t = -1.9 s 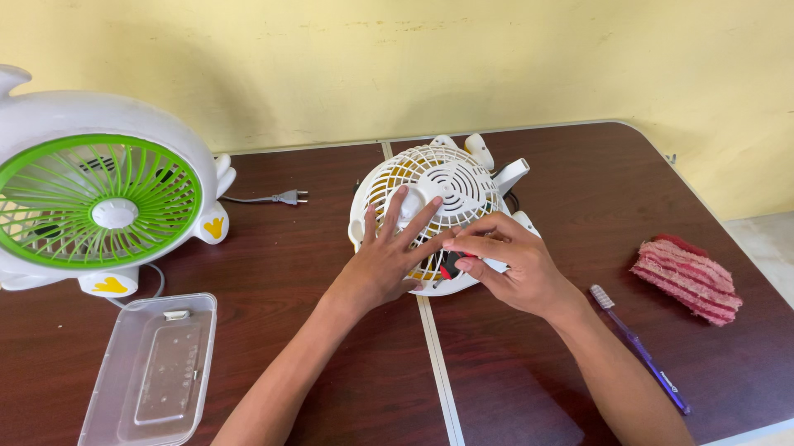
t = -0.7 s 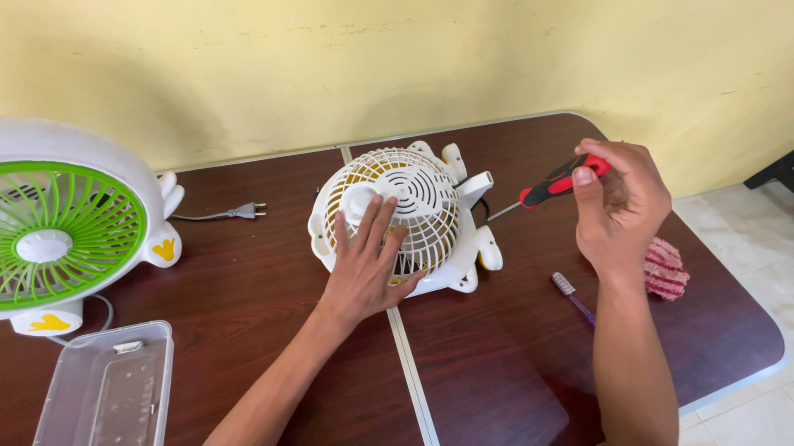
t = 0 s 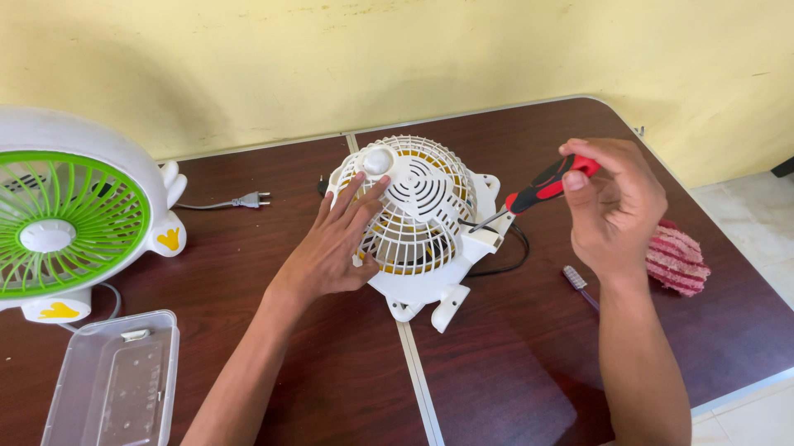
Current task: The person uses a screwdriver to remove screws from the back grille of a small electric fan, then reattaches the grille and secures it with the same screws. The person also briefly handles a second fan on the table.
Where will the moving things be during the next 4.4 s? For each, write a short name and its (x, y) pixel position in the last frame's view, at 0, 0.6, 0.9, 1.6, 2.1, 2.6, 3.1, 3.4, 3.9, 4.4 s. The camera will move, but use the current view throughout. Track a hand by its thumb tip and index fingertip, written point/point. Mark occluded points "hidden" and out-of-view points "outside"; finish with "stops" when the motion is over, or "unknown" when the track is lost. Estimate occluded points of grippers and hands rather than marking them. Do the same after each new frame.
white and yellow fan: (409, 223) (410, 225) (402, 231) (404, 233) (401, 233) (408, 234) (405, 246) (404, 240) (397, 211) (373, 213)
red and black screwdriver: (531, 196) (511, 197) (508, 196) (504, 215) (499, 228) (494, 242) stops
left hand: (367, 262)/(381, 205) (373, 257)/(383, 215) (376, 265)/(383, 222) (395, 256)/(372, 172) (361, 245)/(312, 171) (376, 253)/(342, 175) (393, 261)/(368, 173) (381, 240)/(324, 172) (378, 248)/(338, 148) (335, 245)/(319, 145)
right hand: (568, 167)/(574, 147) (543, 175)/(542, 150) (544, 174)/(543, 156) (545, 178)/(533, 156) (472, 193)/(479, 176) (462, 227)/(461, 187) (454, 216)/(455, 183) (469, 194)/(461, 196) (479, 216)/(474, 172) (457, 222)/(465, 179)

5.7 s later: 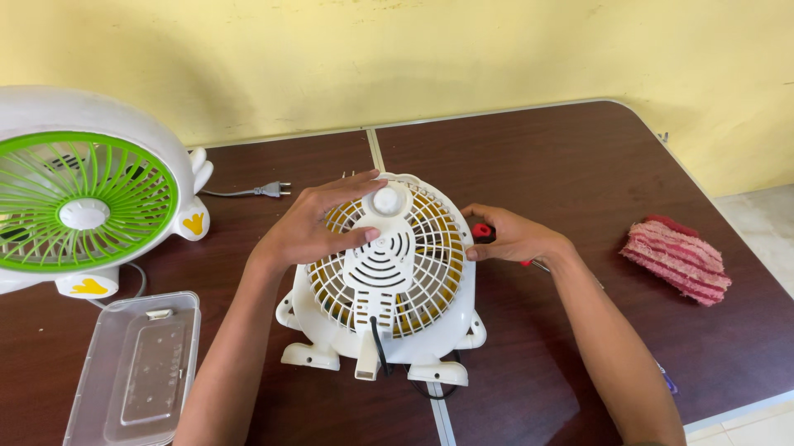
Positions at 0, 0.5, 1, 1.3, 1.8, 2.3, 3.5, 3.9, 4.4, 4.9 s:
white and yellow fan: (383, 270) (380, 269) (381, 264) (381, 264) (381, 264) (381, 264) (381, 264) (381, 264) (383, 258) (369, 230)
red and black screwdriver: (511, 251) (511, 251) (524, 219) (533, 206) (176, 302) (158, 316) (357, 254) (519, 248) (577, 199) (551, 191)
small metal screw: hidden hidden hidden hidden hidden (113, 383) (250, 349) (440, 317) (506, 254) (495, 238)
left hand: (376, 239)/(385, 180) (379, 228)/(378, 174) (397, 320)/(379, 225) (222, 393)/(176, 303) (164, 437)/(87, 392) (174, 442)/(110, 389) (184, 433)/(129, 388) (369, 385)/(344, 313) (455, 280)/(431, 189) (402, 285)/(441, 194)
right hand: (462, 259)/(452, 224) (472, 228)/(487, 150) (516, 219)/(509, 169) (541, 204)/(565, 170) (151, 303)/(148, 262) (129, 331)/(132, 298) (359, 256)/(397, 196) (545, 244)/(593, 197) (607, 182)/(657, 140) (576, 171)/(615, 133)

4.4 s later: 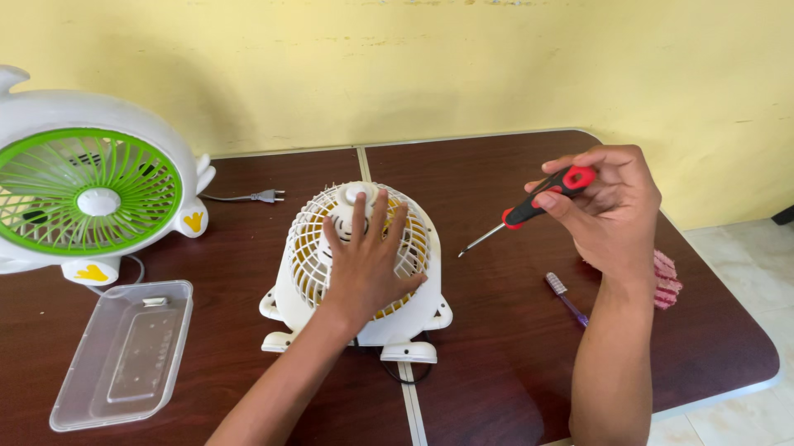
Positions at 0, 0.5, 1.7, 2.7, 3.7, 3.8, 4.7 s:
white and yellow fan: (360, 263) (349, 237) (340, 220) (330, 216) stops
red and black screwdriver: (525, 211) (506, 203) (456, 200) (448, 203) (449, 202) (449, 202) (445, 208)
small metal screw: (460, 255) (452, 242) (416, 233) (410, 236) (412, 234) (412, 234) (412, 241)
left hand: (423, 282)/(403, 201) (376, 287)/(413, 206) (394, 249)/(402, 197) stops
right hand: (542, 194)/(578, 160) (519, 185)/(548, 154) (465, 186)/(483, 162) (455, 188)/(473, 164) (456, 189)/(473, 165) (457, 188)/(474, 165) (450, 194)/(465, 172)

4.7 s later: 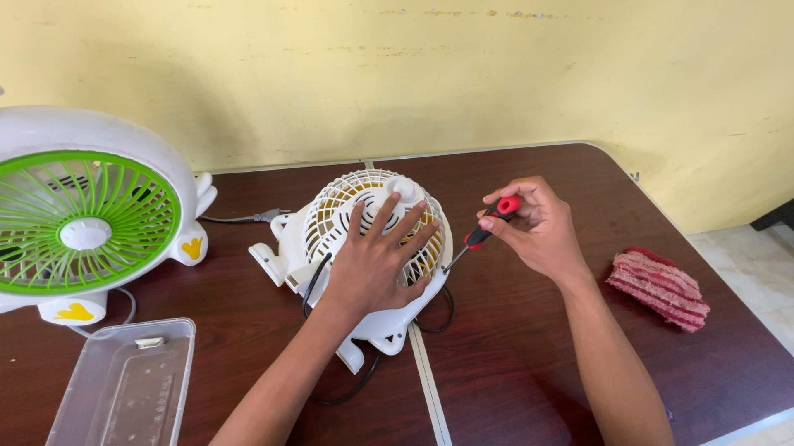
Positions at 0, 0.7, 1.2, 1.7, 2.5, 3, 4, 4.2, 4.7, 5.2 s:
red and black screwdriver: (480, 234) (501, 222) (508, 214) (517, 211) (505, 217) (504, 218) (493, 221) (488, 223) (483, 227) (474, 233)
small metal screw: (445, 270) (446, 270) (445, 260) (446, 255) (437, 261) (436, 261) (444, 252) (442, 257) (441, 264) (440, 267)
left hand: (425, 279)/(433, 223) (441, 287)/(435, 234) (443, 275)/(441, 259) (438, 271)/(432, 266) (436, 273)/(431, 268) (436, 273)/(429, 266) (421, 278)/(412, 207) (424, 280)/(420, 212) stops
right hand: (486, 220)/(502, 196) (520, 196)/(538, 176) (540, 182)/(555, 167) (548, 182)/(570, 166) (535, 188)/(557, 169) (532, 192)/(558, 172) (511, 202)/(538, 180) (505, 205)/(530, 182) (493, 210)/(515, 185) (477, 222)/(496, 197)

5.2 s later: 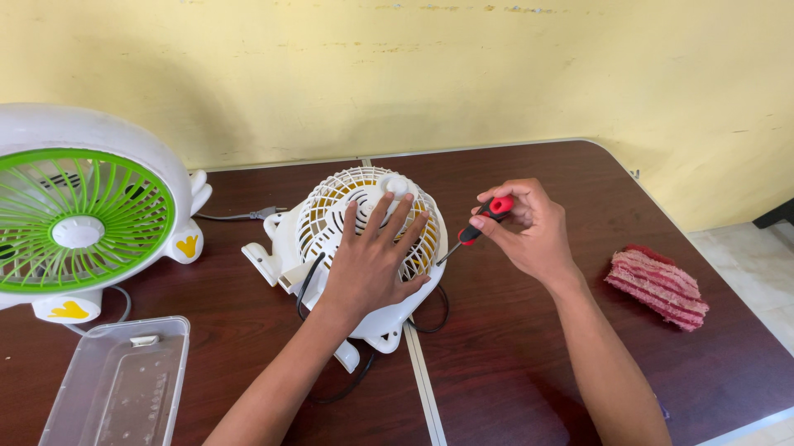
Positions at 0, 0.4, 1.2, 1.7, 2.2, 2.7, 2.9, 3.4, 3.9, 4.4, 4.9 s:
red and black screwdriver: (474, 230) (460, 236) (460, 235) (458, 235) (459, 236) (465, 237) (465, 236) (461, 240) (462, 238) (463, 237) (485, 230)
right hand: (477, 219)/(496, 194) (465, 228)/(469, 198) (487, 213)/(471, 189) (480, 218)/(468, 194) (482, 218)/(465, 197) (473, 223)/(462, 200) (487, 224)/(467, 199) (475, 230)/(458, 209) (483, 226)/(462, 200) (477, 230)/(461, 201) (500, 210)/(499, 179)

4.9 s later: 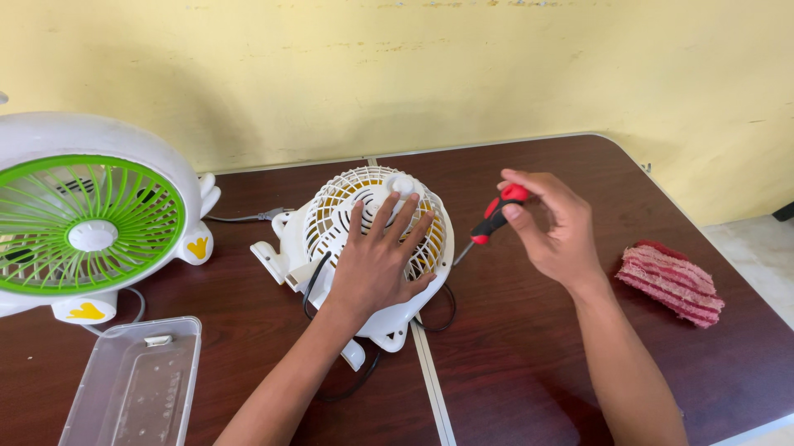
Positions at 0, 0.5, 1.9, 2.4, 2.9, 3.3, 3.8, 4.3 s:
white and yellow fan: (373, 250) (373, 250) (373, 250) (374, 242) (393, 227) (440, 197) (425, 200) (376, 207)
red and black screwdriver: (486, 227) (501, 290) (521, 309) stops
left hand: (432, 277)/(428, 210) (430, 277)/(427, 211) (374, 295)/(350, 179) (370, 300)/(359, 182) (386, 291)/(370, 172) (407, 276)/(366, 163) (422, 256)/(342, 155) (405, 232)/(338, 156)
right hand: (504, 206)/(503, 175) (486, 258)/(482, 230) (444, 264)/(446, 191) (437, 266)/(444, 194) (465, 248)/(463, 176) (506, 231)/(500, 160) (478, 237)/(470, 174) (486, 259)/(481, 209)

